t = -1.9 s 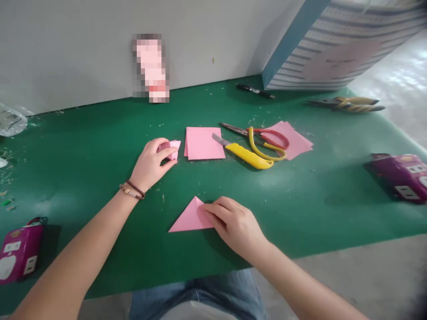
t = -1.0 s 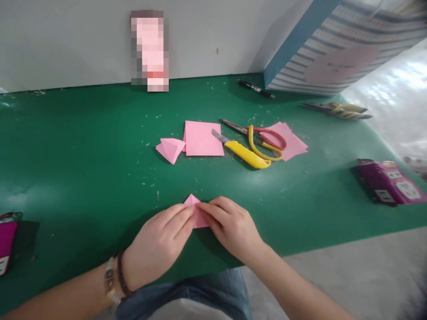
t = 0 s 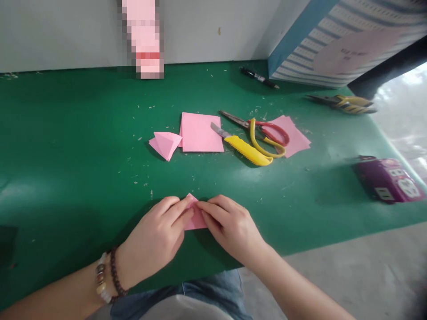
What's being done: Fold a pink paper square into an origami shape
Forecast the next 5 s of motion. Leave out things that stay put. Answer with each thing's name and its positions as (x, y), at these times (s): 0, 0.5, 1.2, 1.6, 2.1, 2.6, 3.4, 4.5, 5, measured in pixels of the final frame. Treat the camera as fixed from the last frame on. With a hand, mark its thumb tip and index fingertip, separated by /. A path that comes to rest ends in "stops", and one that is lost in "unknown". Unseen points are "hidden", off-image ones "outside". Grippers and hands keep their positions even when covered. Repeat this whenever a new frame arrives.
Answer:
left hand: (183, 223)/(200, 208) (182, 221)/(199, 207) (185, 221)/(196, 214) (188, 222)/(195, 214) (188, 223)/(195, 217) (185, 222)/(195, 215) (185, 222)/(193, 219) (177, 215)/(193, 217) (180, 213)/(191, 208)
right hand: (205, 209)/(195, 205) (205, 209)/(195, 206) (207, 251)/(190, 246) (208, 256)/(193, 245) (203, 220)/(204, 227) (236, 219)/(235, 226) (183, 224)/(183, 228) (207, 219)/(209, 214) (205, 223)/(211, 219)

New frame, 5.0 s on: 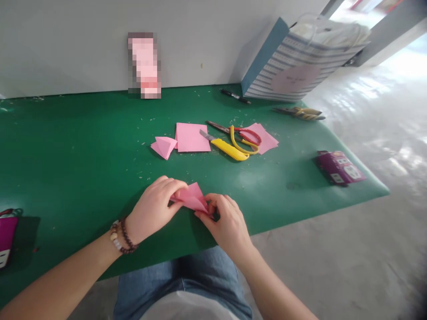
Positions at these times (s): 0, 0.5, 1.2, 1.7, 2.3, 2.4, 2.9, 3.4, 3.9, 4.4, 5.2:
pink origami paper sheet: (191, 197) (174, 227) (182, 203) (178, 193) stops
left hand: (178, 199)/(187, 193) (162, 208)/(177, 210) (177, 215)/(176, 216) (174, 198)/(177, 188) (169, 200)/(174, 194) (168, 200)/(173, 196) (165, 202)/(174, 195) (169, 205)/(180, 195) stops
right hand: (199, 209)/(204, 204) (198, 244)/(190, 222) (199, 215)/(195, 210) (193, 189)/(188, 192) (191, 188)/(185, 188) (191, 188)/(185, 188) (191, 188)/(185, 188) (192, 188)/(185, 187) (202, 189)/(195, 183) (181, 241)/(180, 227) (210, 215)/(214, 210)

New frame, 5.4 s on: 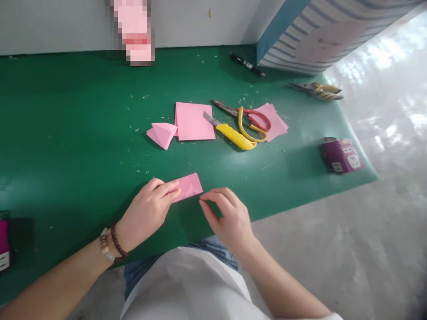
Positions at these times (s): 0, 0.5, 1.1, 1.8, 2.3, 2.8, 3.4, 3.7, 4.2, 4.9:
pink origami paper sheet: (182, 188) (181, 188) (181, 189) (180, 190) (183, 192) (183, 195) (183, 198) (181, 195) (179, 187) (179, 187)
left hand: (170, 198)/(182, 193) (171, 195)/(181, 191) (172, 197)/(182, 190) (159, 197)/(180, 197) (164, 197)/(175, 192) (169, 199)/(184, 186) (168, 202)/(177, 205) (170, 204)/(175, 208) (164, 194)/(179, 188) (162, 192)/(177, 185)
right hand: (205, 200)/(202, 201) (180, 199)/(181, 204) (172, 208)/(168, 209) (213, 186)/(200, 180) (201, 197)/(194, 198) (201, 202)/(193, 201) (203, 208)/(196, 210) (204, 199)/(198, 196) (196, 185)/(190, 183) (194, 181)/(186, 178)

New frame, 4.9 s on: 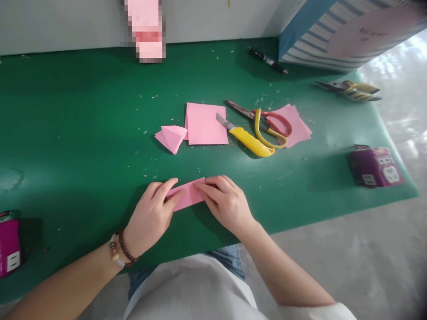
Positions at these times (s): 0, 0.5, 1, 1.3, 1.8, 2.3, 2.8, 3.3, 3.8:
left hand: (169, 199)/(185, 191) (172, 200)/(184, 194) (171, 202)/(185, 193) (173, 202)/(189, 197) (173, 207)/(189, 201) (172, 205)/(185, 197) (167, 200)/(183, 188) (168, 200)/(183, 189) (179, 202)/(184, 188)
right hand: (203, 189)/(194, 185) (204, 188)/(195, 185) (204, 188)/(195, 185) (205, 189)/(195, 185) (198, 200)/(198, 201) (200, 197)/(201, 204) (203, 199)/(204, 204) (182, 205)/(184, 211) (198, 196)/(197, 198)

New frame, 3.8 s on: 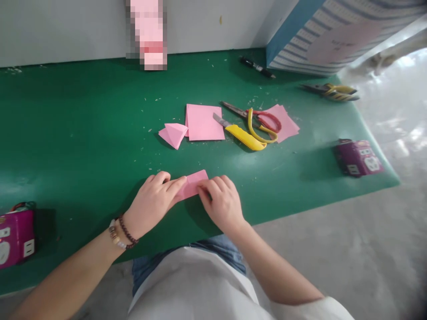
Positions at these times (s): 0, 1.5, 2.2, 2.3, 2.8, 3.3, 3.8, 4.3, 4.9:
pink origami paper sheet: (190, 185) (190, 197) (191, 192) (192, 192) (194, 183) stops
left hand: (182, 192)/(186, 179) (180, 198)/(188, 201) (169, 191)/(190, 185) (169, 192)/(190, 185) (178, 203)/(188, 196) (184, 206)/(197, 196) (184, 205)/(194, 195) (187, 204)/(195, 195) (186, 204)/(192, 198)
right hand: (199, 186)/(198, 189) (205, 208)/(203, 203) (213, 204)/(205, 205) (211, 205)/(202, 205) (202, 197)/(199, 196) (202, 193)/(196, 194) (202, 192)/(196, 193) (200, 192)/(196, 193) (198, 196)/(199, 196)

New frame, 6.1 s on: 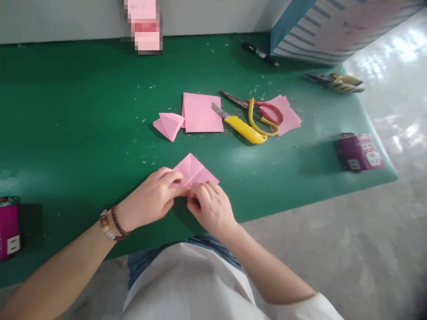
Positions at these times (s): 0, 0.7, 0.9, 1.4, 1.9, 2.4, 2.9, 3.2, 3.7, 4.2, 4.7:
pink origami paper sheet: (191, 176) (190, 175) (190, 175) (193, 178) (191, 183) (200, 181) (198, 177) stops
left hand: (170, 193)/(188, 192) (173, 190)/(188, 193) (171, 192)/(188, 193) (174, 188)/(185, 188) (178, 197)/(185, 196) (178, 202)/(189, 195) (177, 205)/(195, 195) (179, 205)/(196, 197) (179, 205)/(195, 196) (180, 205)/(197, 198) (180, 205)/(199, 197)
right hand: (193, 192)/(191, 198) (191, 190)/(191, 196) (192, 190)/(193, 196) (220, 188)/(203, 185) (212, 196)/(202, 197) (209, 198)/(202, 196) (204, 189)/(197, 188) stops

